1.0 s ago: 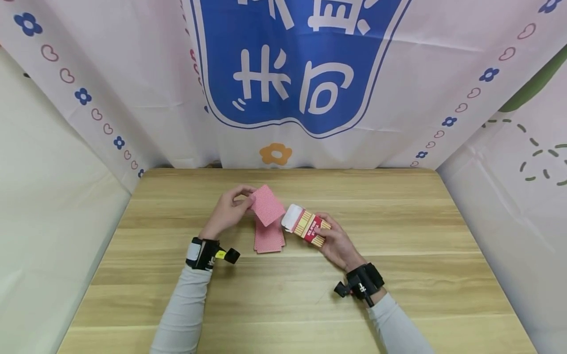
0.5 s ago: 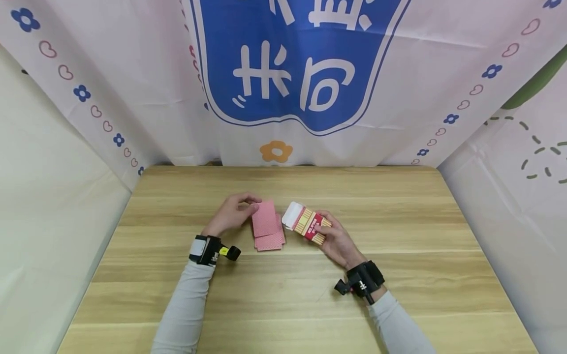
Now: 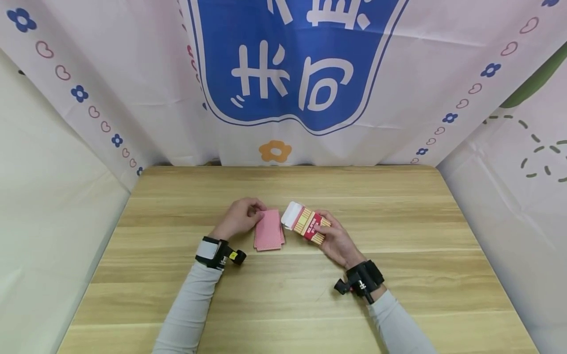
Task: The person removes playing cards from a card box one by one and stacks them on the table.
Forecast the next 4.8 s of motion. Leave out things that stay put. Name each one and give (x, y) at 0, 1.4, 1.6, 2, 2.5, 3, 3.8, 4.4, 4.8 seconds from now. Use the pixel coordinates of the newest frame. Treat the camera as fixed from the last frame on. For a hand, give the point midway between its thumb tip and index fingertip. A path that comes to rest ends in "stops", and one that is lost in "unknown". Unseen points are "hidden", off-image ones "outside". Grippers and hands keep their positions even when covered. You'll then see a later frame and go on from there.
pink-backed playing card: (268, 228) (272, 241) (272, 241) (272, 241) (272, 241) (272, 241) (272, 241) (272, 241) hidden
pink-backed playing card: hidden hidden hidden hidden hidden (294, 216) (271, 204) (263, 212) (269, 226)
left hand: (257, 212) (274, 207) (282, 212) (287, 220) (286, 220) (281, 217) (251, 193) (248, 199) (257, 211)

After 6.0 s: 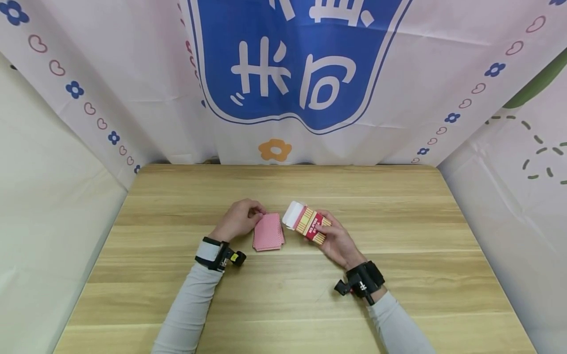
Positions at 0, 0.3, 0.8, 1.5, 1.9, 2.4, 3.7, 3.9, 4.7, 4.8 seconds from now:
pink-backed playing card: (268, 230) (267, 230) (269, 231) (274, 240) stops
pink-backed playing card: hidden hidden hidden hidden hidden hidden (274, 204) (264, 203) (266, 220) (268, 229)
left hand: (257, 214) (258, 216) (258, 215) (280, 211) (288, 218) (287, 219) (256, 195) (249, 191) (255, 208) (255, 209)

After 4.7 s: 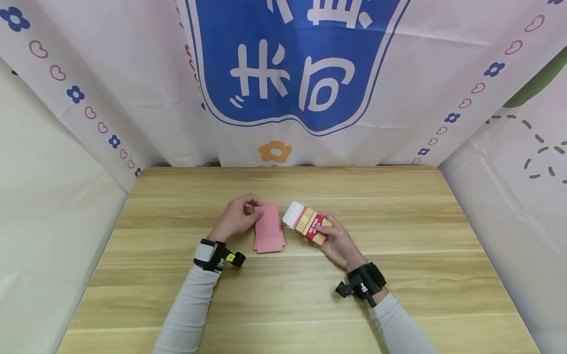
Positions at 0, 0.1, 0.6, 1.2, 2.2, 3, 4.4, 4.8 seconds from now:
pink-backed playing card: (267, 222) (268, 231) (266, 220) (269, 229) (269, 232) (270, 242) stops
pink-backed playing card: hidden hidden hidden hidden hidden hidden (288, 217) (272, 208)
left hand: (255, 209) (255, 211) (255, 209) (258, 215) (258, 218) (285, 221) (271, 209) (252, 196)

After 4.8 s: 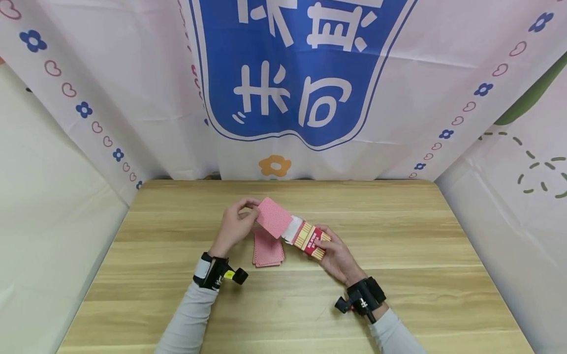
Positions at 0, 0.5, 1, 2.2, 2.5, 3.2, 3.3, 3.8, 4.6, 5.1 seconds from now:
pink-backed playing card: (274, 217) (266, 223) (270, 237) (270, 243) (277, 252) stops
left hand: (253, 208) (251, 211) (258, 224) (259, 230) (260, 223) (286, 225) (288, 227) stops

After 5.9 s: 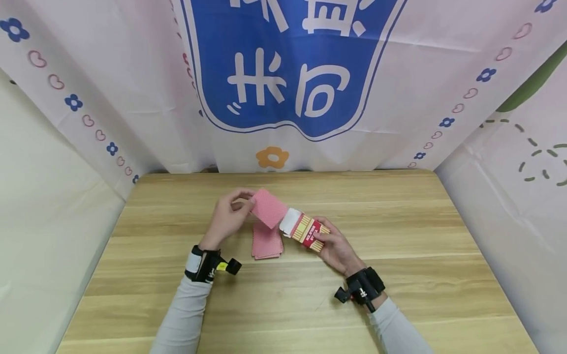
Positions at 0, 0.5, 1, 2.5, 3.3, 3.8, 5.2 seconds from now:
pink-backed playing card: (269, 208) (262, 222) (267, 235) (272, 248) stops
pink-backed playing card: hidden hidden hidden hidden (292, 224) (287, 220) (262, 224)
left hand: (250, 198) (249, 208) (258, 219) (285, 229) (282, 225) (270, 218) (251, 208)

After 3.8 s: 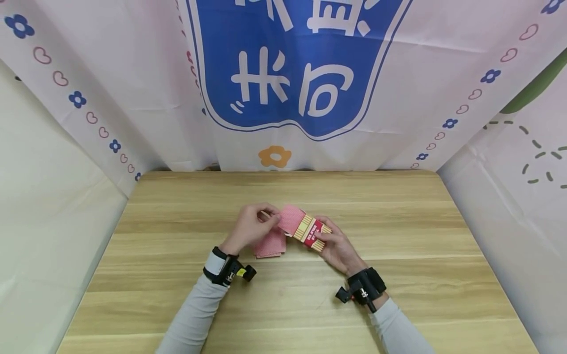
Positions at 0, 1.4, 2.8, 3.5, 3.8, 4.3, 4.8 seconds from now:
pink-backed playing card: (290, 219) (265, 223) (269, 238) (275, 247) stops
left hand: (272, 217) (253, 207) (261, 222) (267, 212) (275, 214) (287, 226) (287, 226)

